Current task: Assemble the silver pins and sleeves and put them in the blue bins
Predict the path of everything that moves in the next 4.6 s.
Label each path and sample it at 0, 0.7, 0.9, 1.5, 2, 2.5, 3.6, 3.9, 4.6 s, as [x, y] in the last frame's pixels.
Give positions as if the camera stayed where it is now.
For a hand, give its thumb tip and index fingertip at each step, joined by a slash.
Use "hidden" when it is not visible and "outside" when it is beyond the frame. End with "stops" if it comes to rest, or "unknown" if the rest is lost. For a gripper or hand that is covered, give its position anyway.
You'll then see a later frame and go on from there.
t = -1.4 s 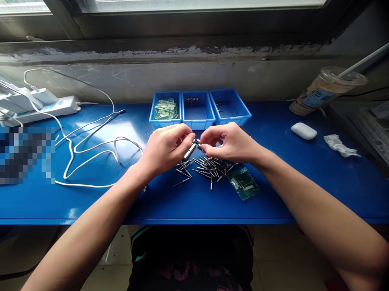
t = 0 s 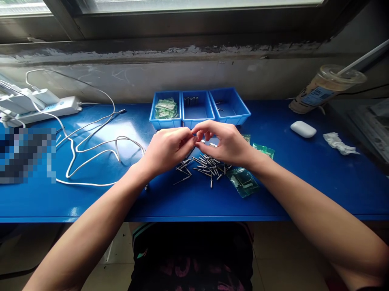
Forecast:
silver pin: [195, 136] [244, 108] [240, 112] hidden hidden hidden hidden hidden hidden
silver pin: hidden hidden hidden hidden hidden [196, 144] [202, 133] stops
right hand: [197, 144]/[192, 136] [245, 99]/[243, 112] [237, 94]/[251, 114] [203, 149]/[207, 146] [202, 162]/[203, 162] [201, 159]/[202, 161] [204, 136]/[195, 131] [204, 131]/[195, 127] [206, 132]/[196, 133]

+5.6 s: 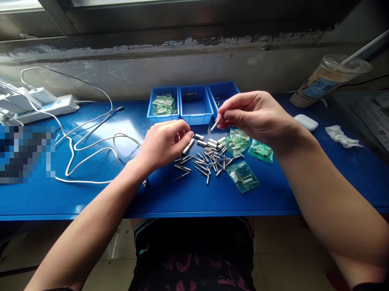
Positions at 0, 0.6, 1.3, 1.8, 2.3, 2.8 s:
silver pin: [216, 123] [229, 114] hidden hidden hidden hidden
left hand: [191, 134]/[188, 137] [191, 133]/[188, 137] [180, 127]/[176, 112] [181, 133]/[175, 114] [190, 137]/[187, 115] [190, 137]/[186, 116]
right hand: [219, 117]/[214, 115] [225, 97]/[246, 113] [229, 103]/[233, 102] [225, 109]/[232, 114] [214, 117]/[218, 108] [199, 134]/[198, 131]

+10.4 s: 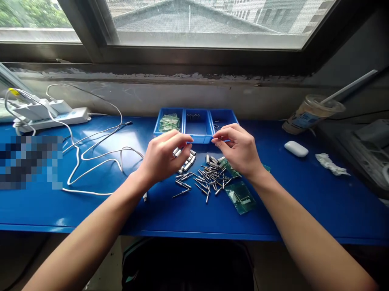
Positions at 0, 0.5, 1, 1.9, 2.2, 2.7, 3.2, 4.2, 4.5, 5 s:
silver cylindrical sleeve: [215, 140] [215, 139] [218, 128] [201, 115] stops
left hand: [190, 145]/[193, 143] [193, 150]/[195, 147] [189, 148]/[190, 138] [191, 156]/[192, 136] [191, 156]/[192, 136] [191, 157]/[192, 136] [191, 156]/[192, 136] stops
right hand: [214, 139]/[212, 138] [214, 136]/[218, 132] [212, 131]/[214, 121] [203, 117]/[202, 118] [206, 115]/[203, 115] [204, 114]/[202, 114] [193, 119]/[195, 102] [201, 134]/[203, 138] [209, 190]/[206, 179] [210, 183]/[210, 187]

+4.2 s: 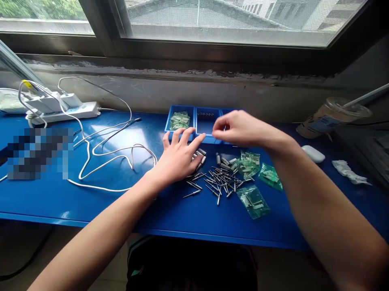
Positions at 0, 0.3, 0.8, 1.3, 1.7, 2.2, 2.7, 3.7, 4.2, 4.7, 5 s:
silver pin: hidden hidden [212, 181] [219, 164] [210, 155] [210, 154] [209, 149] [211, 146] stops
left hand: [200, 155]/[204, 136] [199, 153]/[203, 137] [201, 154]/[204, 139] [205, 141]/[204, 144] [210, 151]/[202, 155] [209, 152]/[201, 157] [211, 150]/[203, 155] [207, 150]/[205, 150] stops
right hand: [214, 135]/[215, 139] [222, 193]/[218, 181] [222, 186]/[221, 189] [225, 171]/[225, 171] [214, 162]/[214, 161] [208, 159]/[213, 153] [211, 153]/[207, 149] [218, 144]/[212, 147] [216, 146]/[212, 148] stops

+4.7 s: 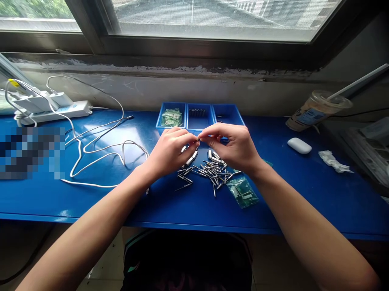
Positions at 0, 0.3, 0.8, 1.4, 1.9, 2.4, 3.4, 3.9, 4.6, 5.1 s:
silver pin: [198, 139] [198, 138] [200, 139] [201, 138] [200, 137] [199, 134] [240, 106] hidden hidden hidden
left hand: [198, 143]/[196, 146] [197, 143]/[196, 146] [199, 143]/[197, 144] [197, 141]/[196, 142] [196, 140]/[194, 142] [191, 138]/[194, 140] [191, 138]/[194, 138] [193, 139]/[195, 140] stops
right hand: [203, 139]/[198, 139] [201, 139]/[198, 138] [199, 137]/[206, 139] [199, 136]/[210, 146] [198, 138]/[205, 139] [200, 137]/[204, 136] [248, 98]/[248, 114] [227, 137]/[228, 139] [214, 171]/[210, 173] [215, 170]/[212, 173]

